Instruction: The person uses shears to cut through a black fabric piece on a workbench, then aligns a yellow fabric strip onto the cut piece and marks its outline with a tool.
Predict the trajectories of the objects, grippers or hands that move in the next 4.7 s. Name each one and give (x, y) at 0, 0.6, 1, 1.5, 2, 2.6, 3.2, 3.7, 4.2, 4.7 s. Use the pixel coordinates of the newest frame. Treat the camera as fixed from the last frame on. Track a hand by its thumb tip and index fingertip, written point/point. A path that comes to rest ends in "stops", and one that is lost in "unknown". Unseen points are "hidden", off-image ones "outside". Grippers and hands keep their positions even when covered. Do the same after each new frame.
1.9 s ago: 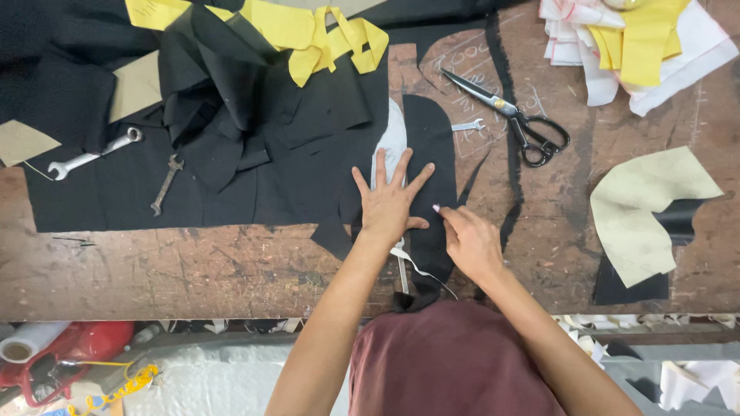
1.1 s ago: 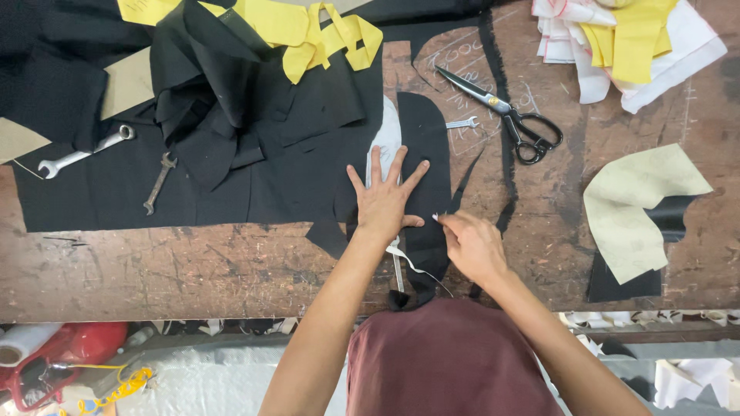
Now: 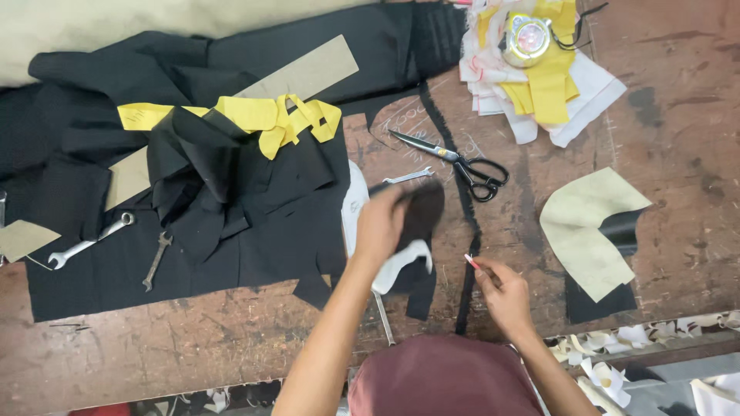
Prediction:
red marking pen: (475, 265) (504, 254) (517, 229) (524, 258) stops
curved black fabric piece: (419, 214) (331, 105) stops
white pattern piece: (355, 220) (355, 220) (376, 226) (447, 252) (472, 183) (517, 21) (534, 46) (562, 114) stops
chrome and yellow tape measure: (526, 39) (526, 39) (526, 39) (526, 39) (526, 39) outside (591, 6) (573, 71) stops
black-handled shears: (456, 159) (456, 159) (456, 159) (456, 159) (456, 159) (456, 159) (456, 159) (456, 159) (456, 159) (451, 199)
small black fabric offcut: (312, 290) (312, 290) (312, 290) (312, 290) (312, 290) (312, 290) (312, 290) (312, 290) (338, 340) (321, 311)
left hand: (406, 202)/(407, 191) (362, 196)/(345, 159) (372, 252)/(369, 250) (441, 273)/(407, 209) (464, 196)/(454, 170) (509, 13)/outside (526, 57)/(526, 37) (392, 273)/(375, 249) (367, 365)/(357, 363) (344, 317)/(328, 299)
right hand: (478, 273)/(477, 260) (505, 264)/(501, 247) (507, 239)/(514, 219) (436, 266)/(429, 259) (498, 99)/(519, 65) (517, 69)/(521, 7) (557, 61)/(605, 7) (566, 162)/(585, 149) (438, 282)/(438, 264) (500, 219)/(500, 193)

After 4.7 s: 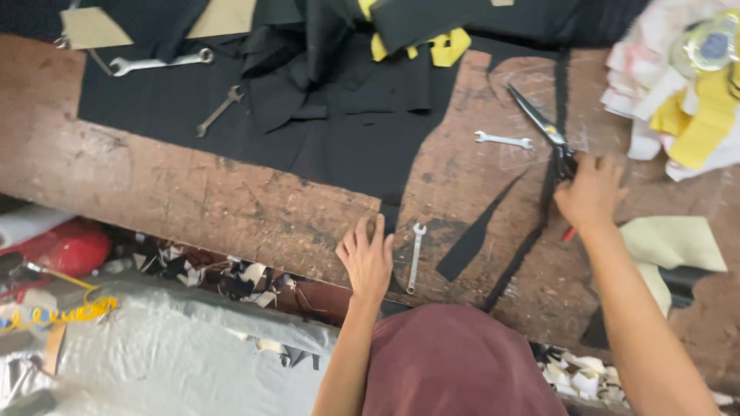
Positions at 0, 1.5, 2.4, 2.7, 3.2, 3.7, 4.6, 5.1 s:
black-handled shears: (560, 144) (395, 242) (486, 151) (502, 94) outside stops
small black fabric offcut: (390, 222) (359, 243) hidden hidden hidden hidden hidden hidden
partly unrolled black fabric roll: (283, 133) (283, 133) (283, 133) (283, 133) (283, 133) (209, 112) (223, 90) (213, 79)
left hand: (390, 235)/(377, 214) (379, 251)/(373, 232) (299, 357)/(286, 343) (263, 358)/(236, 357) (113, 223)/(87, 210) (74, 123)/(52, 122) (67, 139)/(33, 129) (43, 112)/(11, 107)
right hand: (567, 181)/(577, 156) (494, 237)/(471, 228) (550, 178)/(540, 158) (551, 138)/(562, 122) (416, 189)/(446, 167) (381, 154)/(397, 149) (399, 140)/(408, 148) (403, 120)/(423, 126)

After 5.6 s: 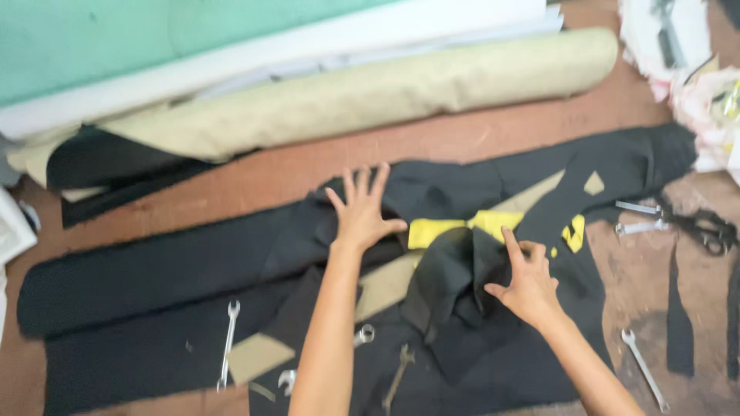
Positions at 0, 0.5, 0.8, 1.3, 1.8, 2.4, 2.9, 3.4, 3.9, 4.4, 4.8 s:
partly unrolled black fabric roll: (376, 329) (376, 329) (364, 185) (400, 150) (424, 143) (435, 144) (429, 254) (429, 254) outside outside outside
bunch of black fabric scraps: (445, 266) (463, 276) outside stops
left hand: (404, 232)/(385, 166) (451, 309)/(464, 287) (302, 228)/(301, 225) (210, 164)/(194, 175) (236, 116)/(216, 121) (286, 99)/(256, 85) (262, 255)/(245, 244) outside outside outside outside
right hand: (492, 294)/(508, 231) (519, 201)/(520, 170) (526, 162)/(526, 130) (612, 104)/(614, 59) (630, 68)/(641, 24) (590, 55)/(595, 32) (616, 224)/(628, 200) outside outside outside outside

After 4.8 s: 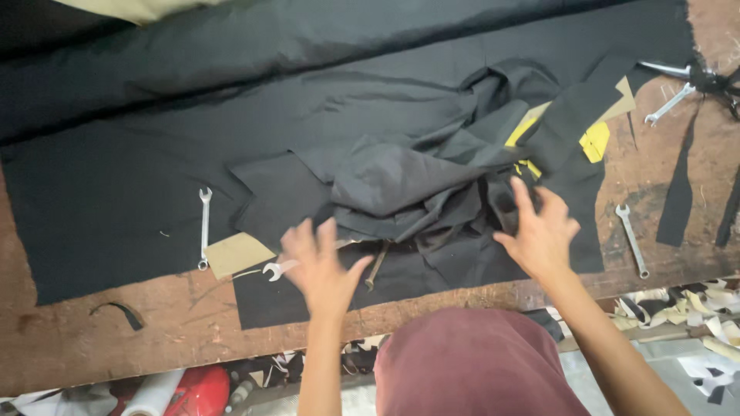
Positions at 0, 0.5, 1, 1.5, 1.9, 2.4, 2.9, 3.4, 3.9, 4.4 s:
curved black fabric piece: (572, 121) (557, 34) (580, 16) stops
bunch of black fabric scraps: (422, 185) (404, 92) (391, 48) (385, 58) (360, 78) (408, 43) stops
long yellow fabric strip: (594, 141) (594, 141) (594, 141) (594, 141) (594, 141) (594, 141) (594, 141) (594, 141) (594, 141) (552, 82)
long beige strip: (238, 254) (200, 115) (197, 80) (198, 67) (198, 86) stops
large silver wrench: (283, 267) (283, 267) (283, 267) (283, 267) (283, 267) (301, 207) (312, 158) stops
small rusty wrench: (377, 266) (377, 266) (377, 266) (377, 266) (377, 266) (377, 266) (377, 266) (399, 220) (335, 180) (328, 181)
slim silver combination wrench: (631, 240) (631, 240) (631, 240) (631, 240) (631, 240) (631, 240) (631, 240) (646, 200) (667, 132) (711, 164)
left hand: (363, 259)/(323, 224) (340, 105)/(350, 50) (353, 102)/(339, 43) (338, 79)/(326, 41) (322, 204)/(311, 178) (308, 215)/(301, 211) (313, 237)/(291, 219) (402, 239)/(392, 225) (340, 197)/(336, 186) (408, 221)/(402, 207)
right hand: (500, 235)/(520, 179) (467, 74)/(457, 56) (472, 48)/outside (439, 105)/(441, 92) (445, 79)/(457, 69) (503, 214)/(512, 188) (531, 260)/(539, 232) (635, 209)/(657, 201) (669, 139)/(678, 130) (592, 95)/(592, 87)

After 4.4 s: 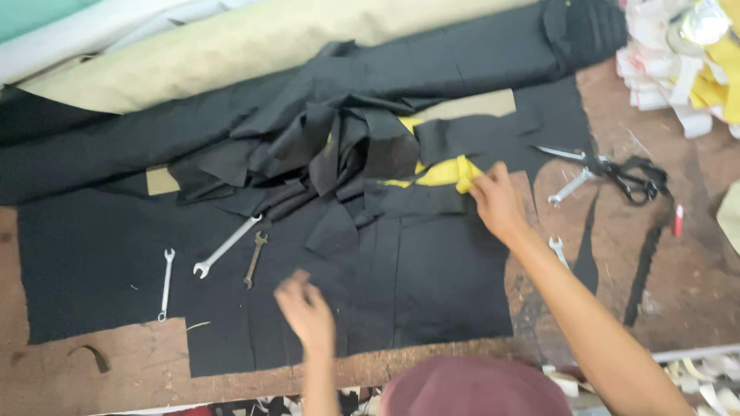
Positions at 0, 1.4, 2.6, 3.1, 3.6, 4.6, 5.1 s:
long yellow fabric strip: (449, 174) (278, 328) (207, 318) (221, 316) (249, 322) (239, 328) (195, 316)
left hand: (311, 284)/(306, 271) (240, 322)/(239, 311) (172, 315)/(174, 306) (176, 306)/(194, 288) (174, 305)/(189, 292) (207, 318)/(220, 309) (115, 320)/(125, 307)
right hand: (472, 190)/(472, 183) (383, 328)/(381, 316) (286, 322)/(285, 308) (336, 355)/(309, 348) (400, 317)/(386, 315) (308, 325)/(294, 281) (298, 311)/(298, 312)

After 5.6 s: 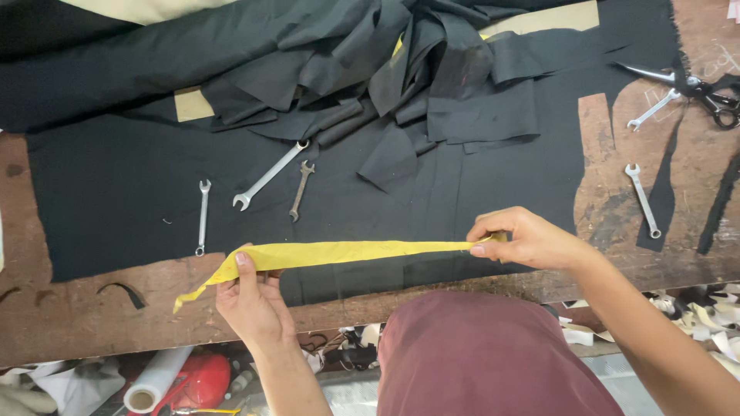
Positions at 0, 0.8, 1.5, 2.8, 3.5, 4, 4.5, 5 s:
long yellow fabric strip: (335, 252) (341, 249) (298, 254) (311, 254) (392, 252) (393, 249) (394, 251) (391, 255)
left hand: (240, 256)/(246, 250) (253, 265)/(258, 258) (233, 247)/(240, 235) (207, 258)/(211, 253) (272, 259)/(259, 257) (334, 263)/(309, 256) (305, 266)/(287, 259) (270, 268)/(270, 260)
right hand: (472, 253)/(471, 251) (540, 257)/(511, 243) (401, 271)/(394, 263) (479, 254)/(475, 250) (514, 251)/(516, 246) (514, 252)/(512, 242) (512, 257)/(510, 247) (508, 257)/(506, 245)

